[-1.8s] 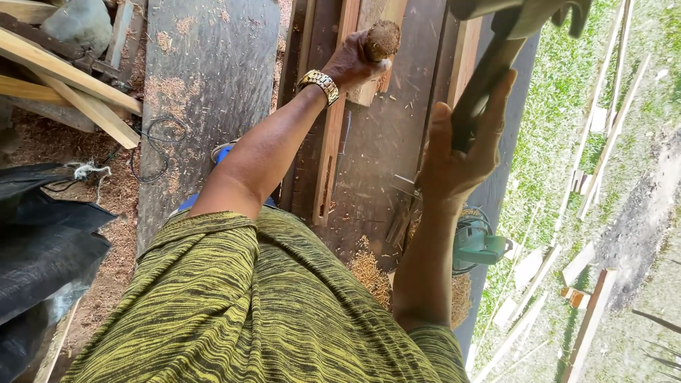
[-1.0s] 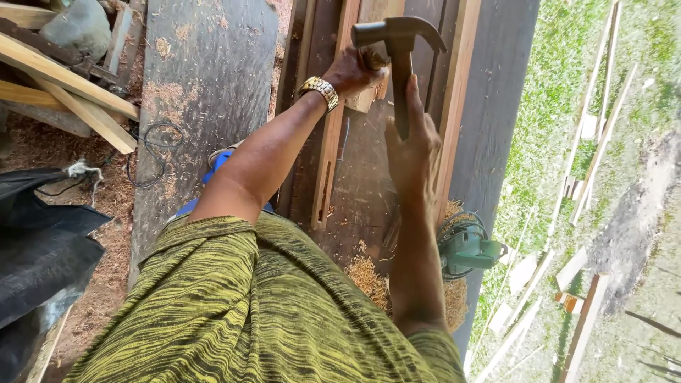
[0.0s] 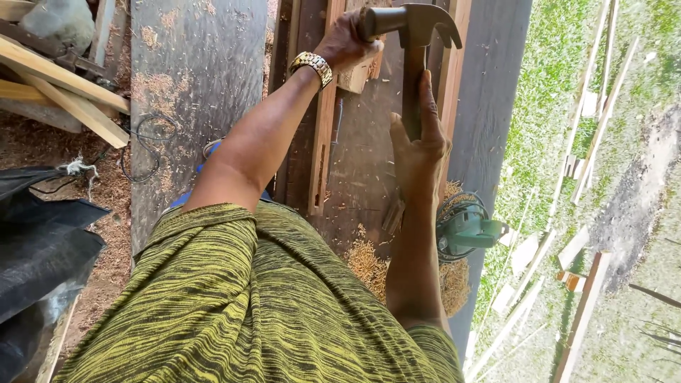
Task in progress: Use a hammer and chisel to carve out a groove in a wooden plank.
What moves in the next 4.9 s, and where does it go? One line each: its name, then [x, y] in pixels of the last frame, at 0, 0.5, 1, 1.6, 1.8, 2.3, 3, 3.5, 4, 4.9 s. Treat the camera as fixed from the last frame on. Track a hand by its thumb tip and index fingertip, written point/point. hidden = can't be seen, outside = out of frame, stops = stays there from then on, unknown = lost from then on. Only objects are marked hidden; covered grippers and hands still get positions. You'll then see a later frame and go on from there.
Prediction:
claw hammer: [415, 56] [419, 54] [446, 37] [387, 51] [407, 44] [387, 55] [402, 59] [410, 58] [419, 53] [388, 59]
wooden-handled chisel: [363, 27] [366, 27] [372, 30] [363, 43] [372, 34] [360, 46] [365, 22] [362, 34] [367, 42] [363, 51]
left hand: [380, 45]/[373, 33] [379, 49]/[373, 38] [379, 52]/[376, 43] [376, 57]/[377, 44] [379, 54]/[372, 44] [375, 59]/[373, 48] [383, 45]/[375, 31] [383, 55]/[376, 40] [384, 62]/[376, 47] [381, 63]/[377, 53]
right hand: [397, 120]/[430, 73] [396, 117]/[433, 72] [413, 106]/[458, 64] [382, 109]/[402, 59] [388, 109]/[420, 64] [377, 116]/[403, 65] [385, 123]/[415, 77] [388, 121]/[424, 75] [393, 118]/[433, 70] [381, 125]/[404, 73]

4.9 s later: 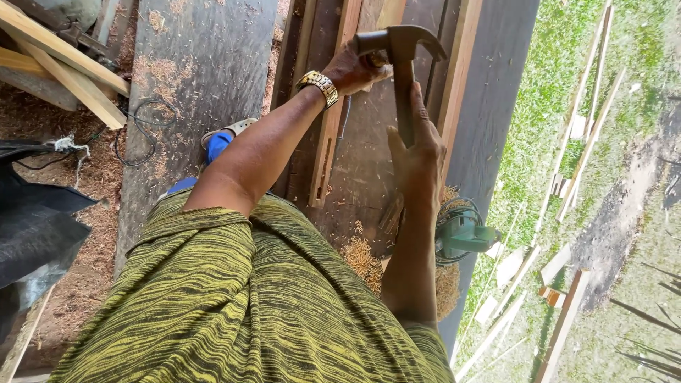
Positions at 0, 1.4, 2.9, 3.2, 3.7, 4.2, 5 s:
claw hammer: [403, 69] [395, 63] [520, 54] [390, 71] [414, 74] [442, 65] [388, 80]
wooden-handled chisel: [376, 57] [371, 58] [378, 54] [369, 65] [373, 52] [376, 59] [364, 73]
left hand: [392, 71]/[389, 60] [386, 74]/[384, 61] [390, 77]/[384, 64] [382, 81]/[378, 72] [388, 71]/[381, 58] [387, 79]/[381, 70] [380, 83]/[381, 78]
right hand: [390, 134]/[419, 84] [390, 127]/[414, 78] [448, 117]/[525, 77] [394, 117]/[427, 66] [392, 135]/[430, 90] [410, 131]/[456, 87] [380, 140]/[405, 92]

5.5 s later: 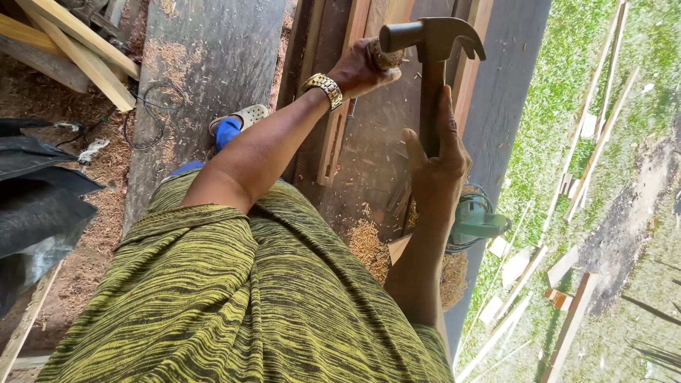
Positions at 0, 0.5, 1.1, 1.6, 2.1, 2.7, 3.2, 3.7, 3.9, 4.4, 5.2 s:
claw hammer: [433, 71] [491, 64] [401, 82] [413, 84] [436, 80] [401, 79] [406, 86] [437, 86] [440, 85] [495, 94] [441, 111]
wooden-handled chisel: [383, 54] [386, 58] [375, 71] [380, 47] [380, 62] [375, 70] [375, 74] [380, 64] [381, 67] [380, 67] [378, 72]
left hand: [401, 73]/[394, 60] [399, 78]/[389, 71] [391, 83]/[391, 78] [394, 75]/[391, 58] [395, 84]/[386, 72] [392, 88]/[395, 70] [388, 88]/[386, 79] [393, 83]/[387, 69] [394, 87]/[387, 73] [394, 89]/[387, 78] [394, 97]/[388, 78]
right hand: [406, 136]/[448, 91] [433, 129]/[499, 98] [391, 141]/[418, 92] [396, 146]/[429, 102] [407, 143]/[452, 99] [403, 128]/[436, 90] [393, 147]/[424, 99] [410, 144]/[453, 102] [409, 142]/[455, 103] [440, 135]/[505, 118] [411, 160]/[456, 128]

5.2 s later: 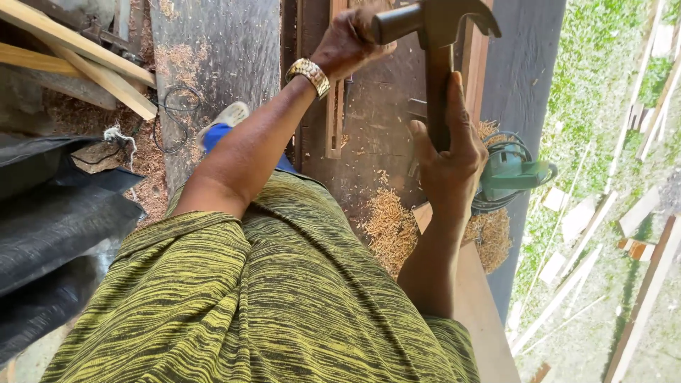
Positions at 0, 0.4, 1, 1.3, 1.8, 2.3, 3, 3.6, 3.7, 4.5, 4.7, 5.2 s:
claw hammer: [438, 59] [473, 67] [478, 67] [477, 67] [479, 68] [480, 69] [480, 69] [479, 70] [478, 71] [478, 72] stops
wooden-handled chisel: [370, 23] [392, 48] [389, 54] [389, 52] stops
left hand: [394, 49]/[384, 27] [408, 78]/[400, 59] [404, 83]/[396, 64] [403, 81]/[396, 62] [403, 80]/[396, 62] [404, 80]/[396, 62] [403, 80]/[397, 61] [403, 79]/[395, 61] [403, 78]/[393, 63] [401, 77]/[397, 58] stops
right hand: [414, 125]/[459, 77] [434, 125]/[489, 86] [440, 123]/[495, 87] [439, 125]/[494, 87] [439, 123]/[495, 91] [441, 125]/[495, 92] [442, 127]/[496, 89] [440, 126]/[495, 90] [438, 127]/[494, 89] [441, 128]/[494, 94] stops

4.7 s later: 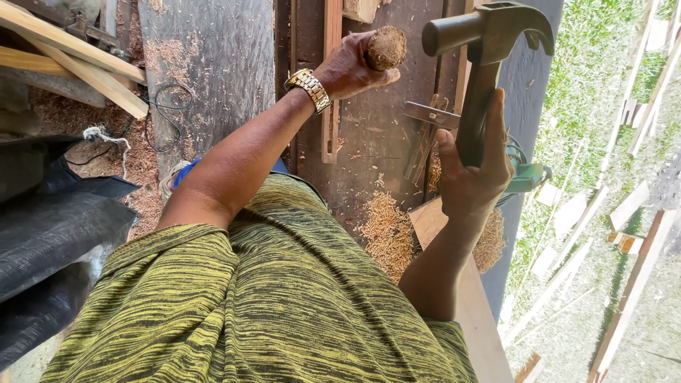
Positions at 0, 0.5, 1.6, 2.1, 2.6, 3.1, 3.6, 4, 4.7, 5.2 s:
claw hammer: [483, 76] [484, 73] [484, 74] [482, 75] [481, 75] [483, 76] [483, 77] [484, 77] [406, 81] [437, 78]
wooden-handled chisel: [385, 48] [386, 46] [387, 48] [386, 47] [385, 45] [386, 47] [385, 49] [386, 49] [378, 66] [375, 59]
right hand: [443, 129]/[502, 92] [442, 129]/[501, 93] [441, 131]/[500, 95] [443, 133]/[499, 98] [442, 132]/[500, 96] [441, 132]/[499, 99] [441, 132]/[499, 96] [440, 133]/[500, 98] [401, 139]/[432, 91] [413, 134]/[458, 97]

